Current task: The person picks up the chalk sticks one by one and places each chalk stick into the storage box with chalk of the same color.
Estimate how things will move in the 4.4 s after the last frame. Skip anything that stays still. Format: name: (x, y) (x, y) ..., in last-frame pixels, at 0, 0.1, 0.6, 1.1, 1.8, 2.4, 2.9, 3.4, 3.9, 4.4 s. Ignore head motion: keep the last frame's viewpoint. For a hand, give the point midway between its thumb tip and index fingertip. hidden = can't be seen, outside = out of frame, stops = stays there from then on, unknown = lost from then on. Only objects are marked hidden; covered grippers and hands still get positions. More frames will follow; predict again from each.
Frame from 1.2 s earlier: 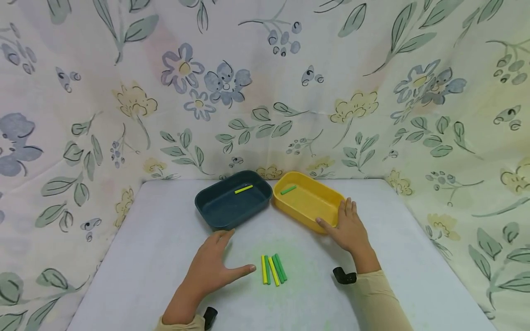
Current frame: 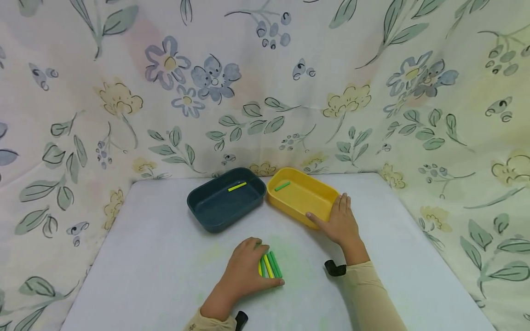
green chalk stick: (277, 264) (277, 264) (277, 264) (278, 264) (281, 263) (285, 258) (287, 247) (286, 239) (287, 226) (291, 217)
left hand: (275, 266) (276, 266) (276, 268) (277, 266) (279, 264) (283, 260) (285, 247) (285, 239) (287, 224) (290, 216)

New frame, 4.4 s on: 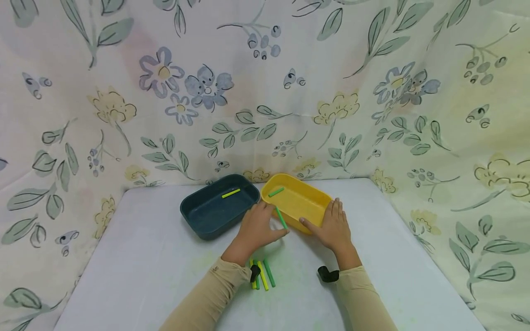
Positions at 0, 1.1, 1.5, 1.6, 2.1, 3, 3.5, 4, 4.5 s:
green chalk stick: (282, 220) (284, 208) (292, 200) stops
left hand: (283, 220) (283, 211) (281, 212) (280, 213) (274, 220) (269, 240) (269, 253) (270, 262) (270, 271)

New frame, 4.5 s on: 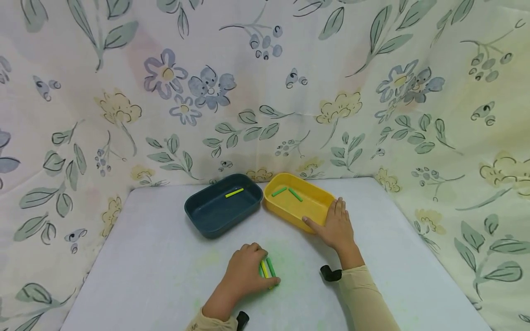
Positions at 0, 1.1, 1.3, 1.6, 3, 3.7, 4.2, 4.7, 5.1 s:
green chalk stick: (272, 268) (274, 269) (274, 268) (276, 266) (280, 248) (280, 237) (283, 233) (283, 226) (287, 224)
left hand: (273, 270) (275, 274) (275, 272) (277, 270) (280, 251) (281, 241) (283, 235) (285, 226) (288, 226)

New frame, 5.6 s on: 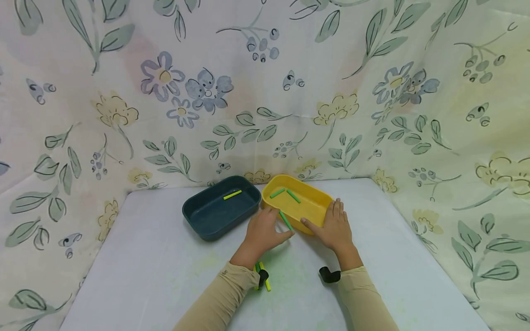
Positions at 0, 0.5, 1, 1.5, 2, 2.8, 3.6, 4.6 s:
green chalk stick: (287, 222) (287, 217) (287, 215) (286, 211) stops
left hand: (288, 221) (287, 218) (287, 216) (287, 217) (285, 220) (269, 240) (261, 260) (262, 276)

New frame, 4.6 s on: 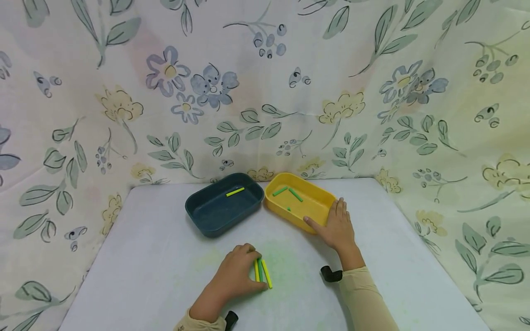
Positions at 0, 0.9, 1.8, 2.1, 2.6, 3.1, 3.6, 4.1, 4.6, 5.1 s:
green chalk stick: (261, 271) (261, 270) (266, 250) (272, 243) (282, 231) (285, 220) (287, 212) (276, 199) stops
left hand: (264, 273) (264, 272) (269, 252) (275, 245) (284, 232) (290, 222) (289, 213) (288, 210) (281, 212) (262, 212)

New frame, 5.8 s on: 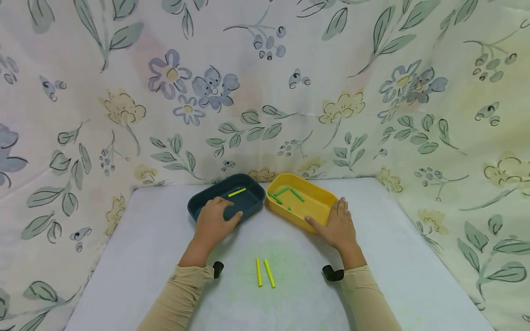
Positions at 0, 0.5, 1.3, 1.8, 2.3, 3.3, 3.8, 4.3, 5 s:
left hand: (237, 211) (221, 207) (214, 206) stops

